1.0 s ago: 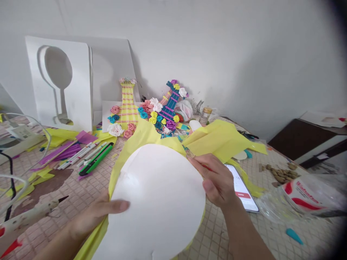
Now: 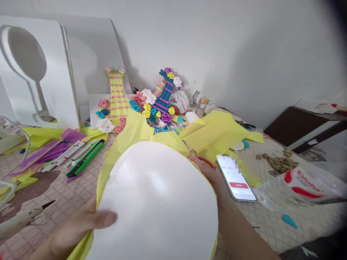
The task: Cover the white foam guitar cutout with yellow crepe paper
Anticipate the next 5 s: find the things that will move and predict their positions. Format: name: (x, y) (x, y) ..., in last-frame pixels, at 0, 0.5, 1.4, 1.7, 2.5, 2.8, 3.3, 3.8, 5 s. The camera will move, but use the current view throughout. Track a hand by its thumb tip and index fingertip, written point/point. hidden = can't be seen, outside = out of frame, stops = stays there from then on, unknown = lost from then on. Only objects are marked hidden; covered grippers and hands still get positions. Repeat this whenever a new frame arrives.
white foam guitar cutout with yellow crepe paper: (155, 209) (152, 212) (164, 127) (139, 135) (162, 162) (161, 162) (163, 159) (164, 159) (166, 158)
white hot glue gun: (11, 227) (11, 227) (11, 227) (11, 227) (11, 227) (11, 227) outside outside outside
left hand: (119, 215)/(132, 187) (129, 202)/(136, 177) (147, 162)/(149, 162) (121, 157)/(126, 146) outside outside outside outside outside

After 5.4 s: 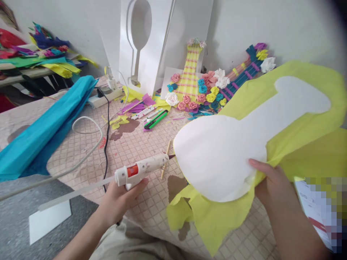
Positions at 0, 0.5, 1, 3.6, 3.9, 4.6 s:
white foam guitar cutout with yellow crepe paper: (239, 146) (239, 145) (237, 145) (241, 142) (240, 142) (242, 139)
white hot glue gun: (137, 170) (139, 170) (132, 171) (119, 142) stops
thin wooden stick: (165, 160) (165, 160) (165, 160) (185, 140) (186, 143) (183, 142)
left hand: (146, 179)/(136, 196) (147, 180)/(139, 196) (144, 177)/(140, 185) (186, 153)/(192, 146) (189, 156)/(194, 145) (186, 155)/(187, 140)
right hand: (247, 157)/(250, 147) (247, 156)/(250, 146) (247, 155)/(250, 143) (258, 156)/(254, 149) (257, 156)/(253, 149) (254, 156)/(253, 146)

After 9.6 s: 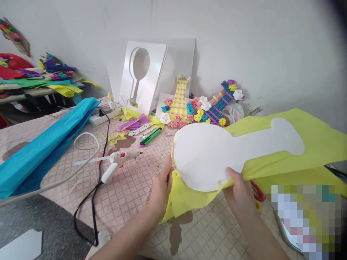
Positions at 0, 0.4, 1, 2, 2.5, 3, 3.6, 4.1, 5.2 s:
white foam guitar cutout with yellow crepe paper: (222, 152) (222, 152) (229, 152) (219, 154) (218, 154) (213, 154) (216, 158) (213, 175) (195, 144)
thin wooden stick: (172, 157) (170, 156) (171, 157) (168, 155) (168, 157) (167, 158) (165, 157) (150, 182) (150, 182)
left hand: (175, 171)/(171, 155) (173, 170)/(169, 155) (169, 172)/(169, 157) (168, 168)/(167, 155) (169, 168)/(169, 156) (169, 169)/(167, 156) (169, 165)/(168, 154) (190, 153)/(194, 155) (180, 145)/(179, 141)
right hand: (226, 167)/(231, 160) (226, 167)/(230, 160) (225, 169)/(231, 161) (223, 169)/(227, 162) (221, 169)/(226, 161) (218, 168)/(222, 159) (229, 167)/(230, 161) (240, 174)/(240, 159) (225, 171)/(218, 162)

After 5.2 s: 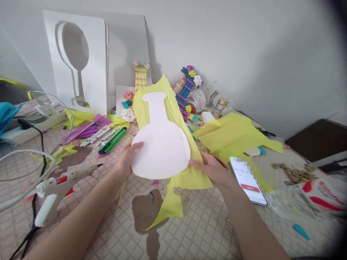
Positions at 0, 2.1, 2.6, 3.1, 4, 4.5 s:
white foam guitar cutout with yellow crepe paper: (160, 139) (166, 140) (171, 147) (177, 157) (156, 147) (138, 166)
white hot glue gun: (62, 182) (59, 187) (61, 139) (246, 37) (262, 184) (260, 233)
right hand: (190, 161)/(185, 152) (7, 214)/(42, 204) outside/(27, 153) (174, 56)/(186, 42) (195, 218)/(202, 169) outside/(212, 226)

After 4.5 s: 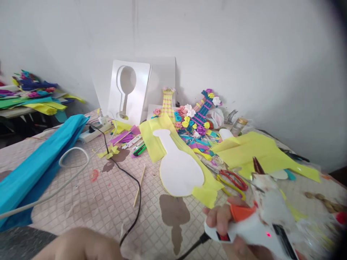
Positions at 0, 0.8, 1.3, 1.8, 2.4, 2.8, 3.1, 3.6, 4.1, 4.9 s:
white foam guitar cutout with yellow crepe paper: (177, 164) (181, 145) (169, 139) (170, 144) (169, 148) (168, 148) (168, 148) (168, 146) (167, 145) (165, 143)
white hot glue gun: (268, 220) (274, 170) (227, 157) (235, 171) (220, 166) stops
left hand: (128, 259)/outside (167, 150)/(166, 145) (159, 144)/(157, 139) (157, 144)/(155, 141) (156, 144)/(155, 141) (156, 144)/(155, 138) (155, 144)/(154, 138) (154, 143)/(154, 136) stops
right hand: (242, 245)/(232, 208) (250, 173)/(244, 165) (216, 162)/(210, 160) (226, 180)/(216, 178) (215, 173)/(209, 177) (213, 175)/(208, 180) (213, 174)/(209, 180) (212, 176)/(210, 185) (213, 177)/(212, 185) (213, 178)/(214, 190)

